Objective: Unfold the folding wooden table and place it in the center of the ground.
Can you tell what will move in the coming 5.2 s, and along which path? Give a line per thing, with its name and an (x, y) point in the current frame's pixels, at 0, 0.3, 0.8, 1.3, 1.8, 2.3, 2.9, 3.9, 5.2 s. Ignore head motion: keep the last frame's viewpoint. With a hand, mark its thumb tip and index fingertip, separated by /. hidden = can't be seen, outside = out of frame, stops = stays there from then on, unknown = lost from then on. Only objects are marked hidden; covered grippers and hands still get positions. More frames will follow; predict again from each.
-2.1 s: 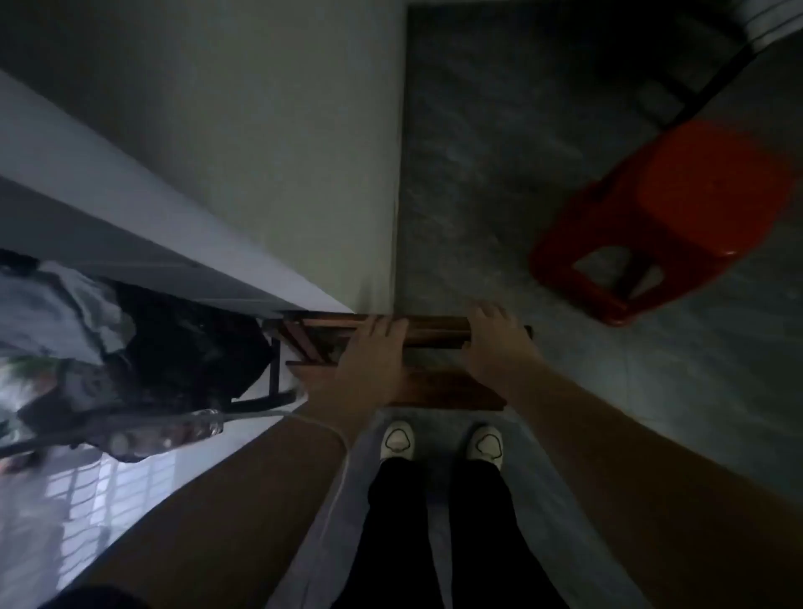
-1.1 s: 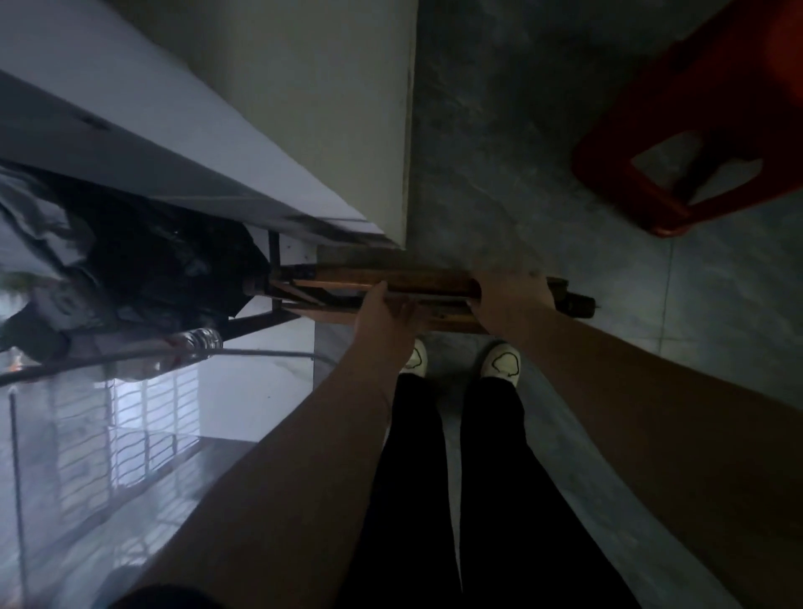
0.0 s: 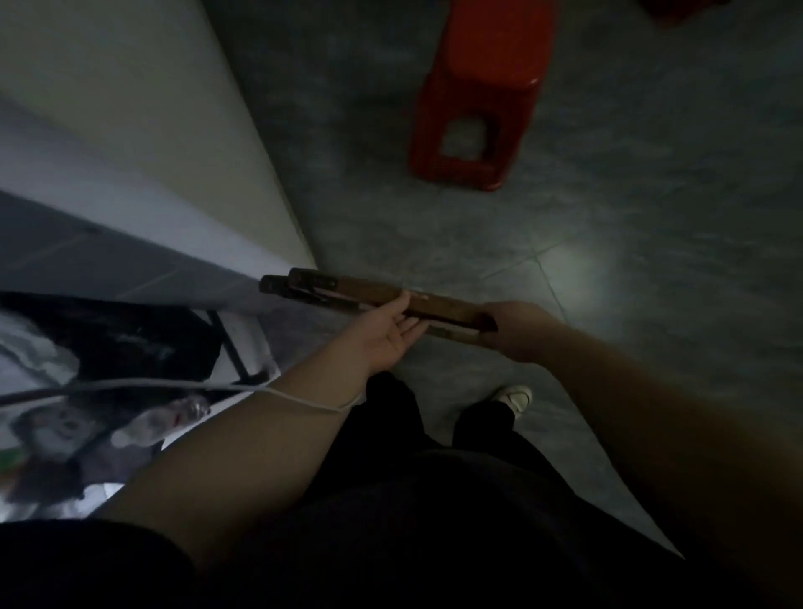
folding wooden table: (408, 311) (478, 319) (608, 341) (741, 340) outside outside outside outside outside
left hand: (411, 293)/(417, 296) (570, 298)/(576, 305) outside outside outside outside outside outside outside
right hand: (477, 333)/(478, 320) (606, 373)/(625, 380) outside outside outside outside outside outside outside

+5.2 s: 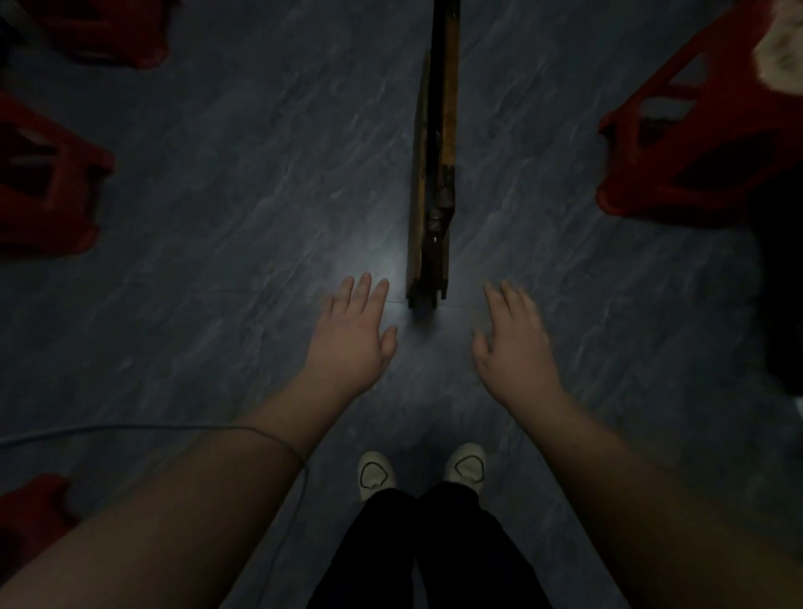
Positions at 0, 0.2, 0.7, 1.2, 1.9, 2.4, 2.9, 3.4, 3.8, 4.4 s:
folding wooden table: (434, 157) (434, 157) (434, 157) (440, 153) (448, 131) (443, 110) (442, 91) (444, 69) (447, 55) (405, 59)
left hand: (392, 323)/(380, 277) (401, 322)/(386, 282) (422, 292)/(410, 262) (423, 283)/(413, 246) (391, 282)/(386, 239) (352, 273)/(349, 229) (306, 254)/(319, 207) (288, 243)/(310, 189) (277, 229)/(307, 171) (338, 250)/(345, 182)
right hand: (478, 327)/(491, 285) (473, 327)/(487, 287) (441, 300)/(460, 265) (431, 273)/(447, 242) (489, 279)/(500, 238) (523, 278)/(523, 231) (552, 267)/(546, 217) (561, 259)/(564, 194) (578, 241)/(572, 178) (488, 243)/(464, 183)

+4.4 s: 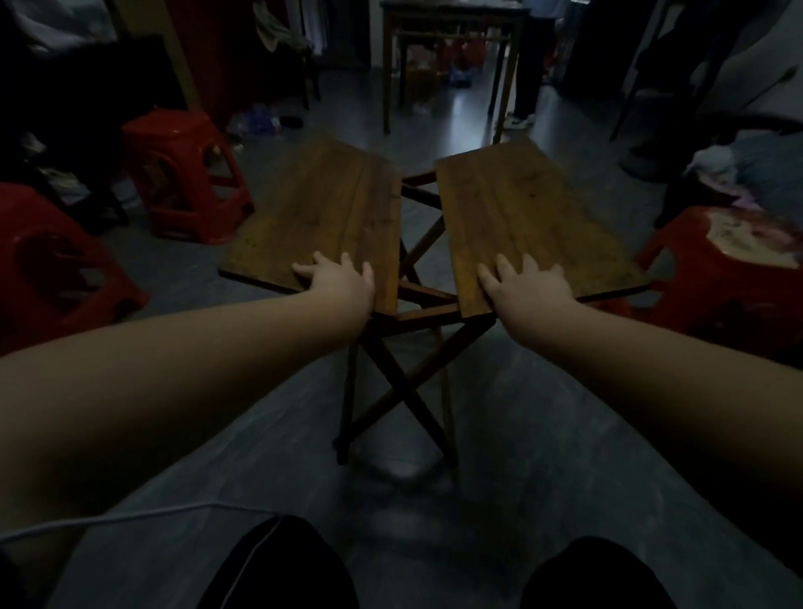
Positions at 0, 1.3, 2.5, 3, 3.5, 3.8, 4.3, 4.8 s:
folding wooden table: (422, 236) (391, 301) (390, 308) (385, 276) (386, 255) (387, 262) (384, 265) (375, 248)
left hand: (346, 323)/(365, 259) (318, 376)/(347, 331) (351, 402)/(361, 355) (371, 414)/(358, 357) (359, 406)/(360, 352) (349, 413)/(359, 352) (343, 415)/(366, 347) (320, 382)/(350, 323)
right hand: (509, 323)/(481, 263) (442, 388)/(427, 334) (415, 409)/(415, 357) (408, 421)/(416, 357) (419, 398)/(412, 345) (414, 417)/(404, 355) (419, 411)/(401, 351) (398, 394)/(384, 335)

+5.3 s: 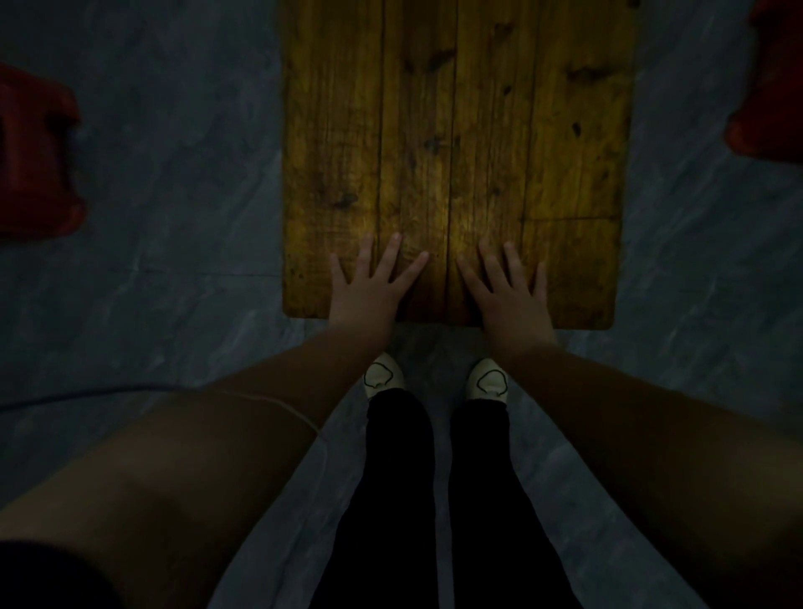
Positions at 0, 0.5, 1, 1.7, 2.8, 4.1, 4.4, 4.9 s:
folding wooden table: (454, 116) (441, 62) outside outside outside outside stops
left hand: (395, 317)/(421, 246) (387, 291)/(417, 225) (392, 246)/(420, 169) (401, 186)/(430, 106) (405, 162)/(428, 76) (419, 102)/(408, 29) (400, 67)/(376, 12) unknown
right hand: (484, 319)/(466, 252) (482, 304)/(463, 232) (485, 255)/(467, 179) (495, 192)/(475, 113) (490, 171)/(474, 84) (490, 107)/(522, 28) (512, 81)/(540, 20) unknown

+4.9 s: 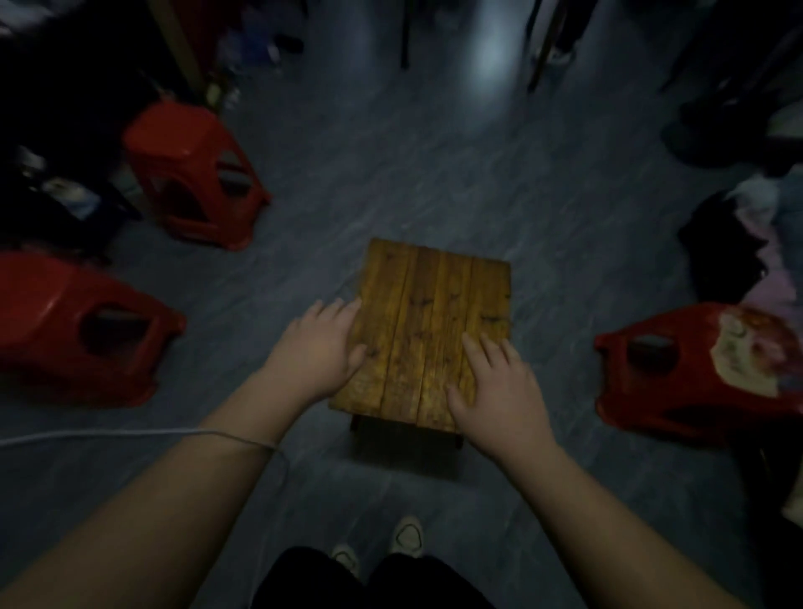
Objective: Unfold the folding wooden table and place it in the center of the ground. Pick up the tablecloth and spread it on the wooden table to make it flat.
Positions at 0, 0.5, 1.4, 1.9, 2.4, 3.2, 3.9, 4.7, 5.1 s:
left hand: (367, 340)/(353, 293) (110, 429)/(54, 371) unknown
right hand: (447, 381)/(468, 329) (206, 378)/(214, 291) outside outside outside outside outside outside outside

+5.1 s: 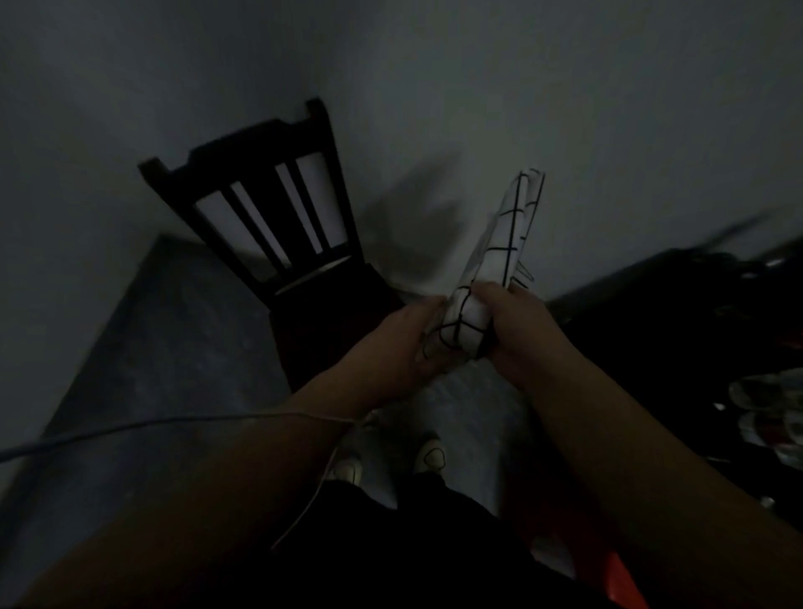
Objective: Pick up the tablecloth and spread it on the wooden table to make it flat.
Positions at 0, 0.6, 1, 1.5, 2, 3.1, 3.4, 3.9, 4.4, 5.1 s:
white tablecloth with black grid: (483, 289) (580, 447) outside outside hidden hidden hidden hidden hidden hidden
left hand: (466, 349)/(455, 304) (513, 454)/(549, 422) outside outside unknown
right hand: (475, 286)/(466, 287) (645, 461)/(636, 441) outside unknown

